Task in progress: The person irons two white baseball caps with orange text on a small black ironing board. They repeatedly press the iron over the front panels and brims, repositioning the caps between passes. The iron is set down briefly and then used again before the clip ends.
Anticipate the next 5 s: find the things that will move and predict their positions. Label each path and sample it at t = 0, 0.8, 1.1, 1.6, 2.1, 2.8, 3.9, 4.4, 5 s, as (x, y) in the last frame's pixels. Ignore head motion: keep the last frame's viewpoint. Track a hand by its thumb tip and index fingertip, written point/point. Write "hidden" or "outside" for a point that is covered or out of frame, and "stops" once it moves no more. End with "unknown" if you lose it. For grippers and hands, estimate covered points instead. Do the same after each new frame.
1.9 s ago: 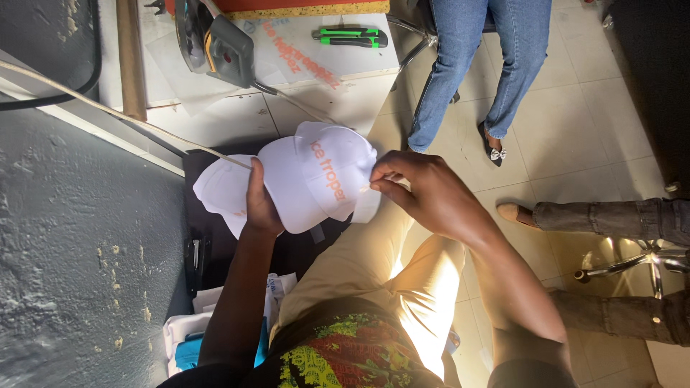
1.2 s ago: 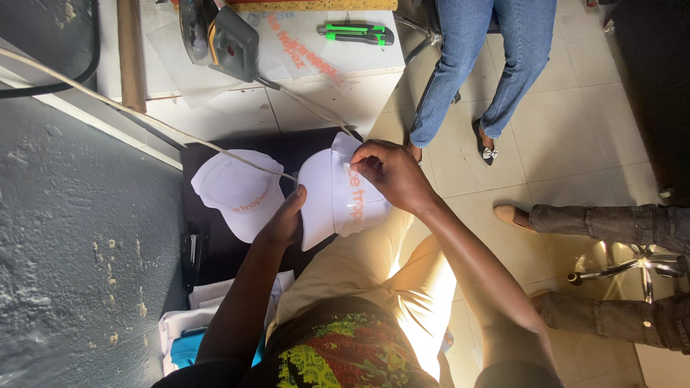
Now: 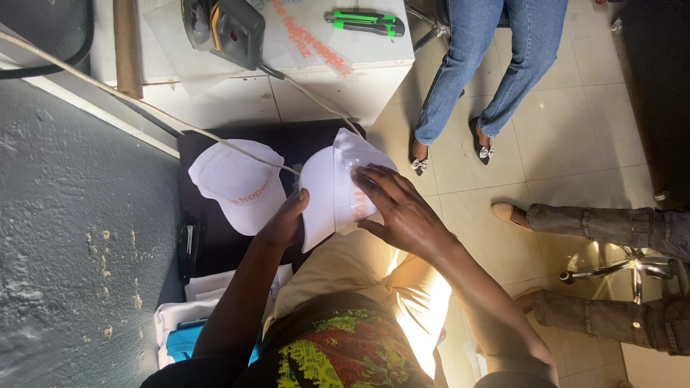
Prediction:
white baseball cap with orange text: (340, 191) (336, 201) (332, 200) (298, 208) (271, 215) (282, 188) (316, 181) (320, 177) (322, 178)
gray and chrome clothes iron: (225, 28) (225, 28) (225, 28) (225, 28) (265, 15) (344, 205) (362, 207) stops
left hand: (299, 197)/(317, 189) (301, 172)/(342, 170) (283, 172)/(324, 168) (235, 205)/(278, 182) (204, 230)/(240, 200) (225, 211)/(265, 181) (308, 237)/(318, 190) (323, 253)/(329, 200) (325, 263)/(327, 204)
right hand: (358, 222)/(350, 177) (363, 234)/(352, 180) (357, 227)/(357, 161) (252, 67)/(273, 21) outside (343, 223)/(360, 209) (362, 218)/(384, 213) (368, 217)/(388, 213) (373, 216)/(390, 212)

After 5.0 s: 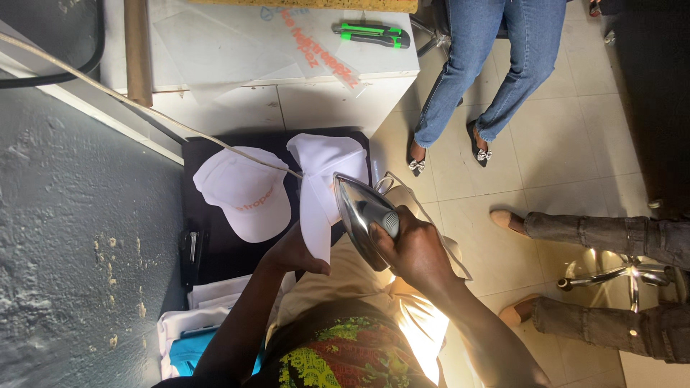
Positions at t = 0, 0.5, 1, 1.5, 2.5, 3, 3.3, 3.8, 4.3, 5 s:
left hand: (329, 273)/(331, 214) (325, 270)/(324, 209) (322, 271)/(325, 212) (327, 269)/(328, 210) (314, 247)/(324, 200) (327, 260)/(330, 208) (323, 261)/(327, 211) (278, 199)/(318, 182) (281, 212)/(315, 188) (289, 214)/(313, 185)

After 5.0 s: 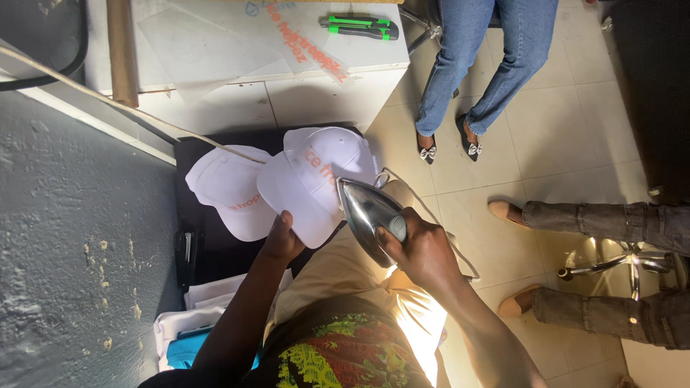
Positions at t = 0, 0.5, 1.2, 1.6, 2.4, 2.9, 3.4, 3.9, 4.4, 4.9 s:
gray and chrome clothes iron: (374, 219) (372, 219) (368, 223) (370, 221) (381, 228) (369, 237) (370, 231) stops
left hand: (282, 210)/(306, 181) (291, 220)/(311, 187) (309, 224)/(320, 193) (309, 225)/(321, 193) (253, 195)/(291, 169) (271, 205)/(299, 178) (271, 213)/(298, 184) (302, 231)/(311, 199) (300, 225)/(317, 194) (293, 213)/(317, 187)
right hand: (383, 230)/(398, 224) (374, 234)/(392, 228) (366, 236)/(386, 230) (371, 232)/(389, 229) (389, 238)/(404, 235) (363, 247)/(384, 243) (363, 245)/(386, 240) (367, 237)/(387, 237) (363, 238)/(384, 234) (364, 243)/(382, 237)

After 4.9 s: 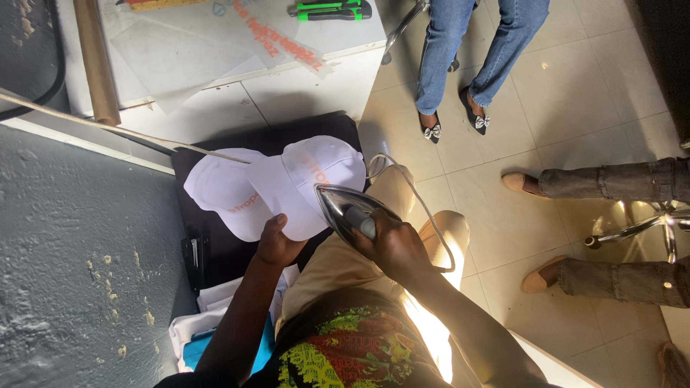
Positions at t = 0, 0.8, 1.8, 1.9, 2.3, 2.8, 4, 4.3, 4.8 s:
white baseball cap with orange text: (307, 183) (302, 183) (305, 182) (306, 183) (307, 180) (307, 183) (306, 185) (305, 185) (286, 188)
gray and chrome clothes iron: (356, 218) (370, 222) (366, 220) (365, 219) (367, 216) (364, 214) (359, 215) (358, 215) (340, 206)
left hand: (280, 212)/(302, 183) (238, 205)/(282, 171) (272, 223)/(294, 191) (274, 225)/(294, 188) (294, 234)/(307, 193) (303, 240)/(317, 200) (301, 240)/(316, 204) (302, 239)/(318, 200) (278, 226)/(292, 196)
right hand: (352, 233)/(372, 225) (367, 234)/(385, 227) (364, 232)/(383, 225) (364, 232)/(383, 225) (373, 231)/(389, 224) (371, 227)/(389, 221) (367, 225)/(384, 221) (366, 225)/(383, 222) (347, 213)/(363, 204)

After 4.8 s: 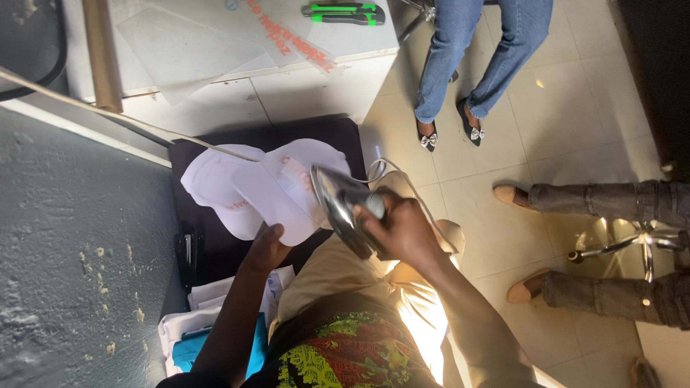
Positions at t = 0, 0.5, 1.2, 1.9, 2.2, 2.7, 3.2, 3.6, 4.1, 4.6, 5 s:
white baseball cap with orange text: (291, 189) (226, 184) (248, 184) (285, 173) (312, 173) (322, 168) (326, 178) (326, 175) (328, 174) (334, 175) (357, 189)
gray and chrome clothes iron: (350, 210) (202, 20) (183, 18) (185, 24) stops
left hand: (281, 226)/(296, 196) (277, 257)/(256, 220) (277, 260)/(270, 212) (307, 245)/(306, 198) (313, 247)/(312, 215) (337, 258)/(336, 232) (352, 265)/(339, 247) (315, 209)/(314, 185) (343, 218)/(339, 183) (314, 210)/(319, 176) (317, 187)/(311, 155)
right hand: (356, 217)/(371, 209) (220, 32)/(221, 31) (194, 56)/(204, 26) (328, 108)/(315, 117) (348, 140)/(342, 130) (369, 133)/(359, 126) (373, 125)/(356, 131) (352, 135)/(347, 140) (366, 113)/(349, 127) (367, 104)/(358, 112) (381, 184)/(370, 170)

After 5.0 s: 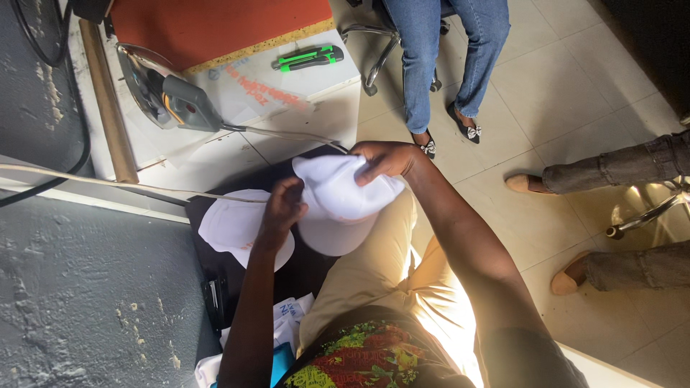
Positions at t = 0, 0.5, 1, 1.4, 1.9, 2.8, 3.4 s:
white baseball cap with orange text: (341, 202) (304, 252) (256, 242) (249, 234) stops
plain white baseball cap: hidden hidden hidden hidden hidden outside (318, 153)
left hand: (305, 207)/(296, 180) (275, 263)/(278, 250) (226, 245)/(222, 233) (235, 210)/(223, 202) (223, 226)/(222, 224) (278, 165)/(278, 155) (305, 162)/(303, 168)
right hand: (357, 191)/(346, 181) (325, 245)/(308, 209) (282, 260)/(295, 264) (278, 267)/(289, 257) outside outside (331, 211)/(329, 154)

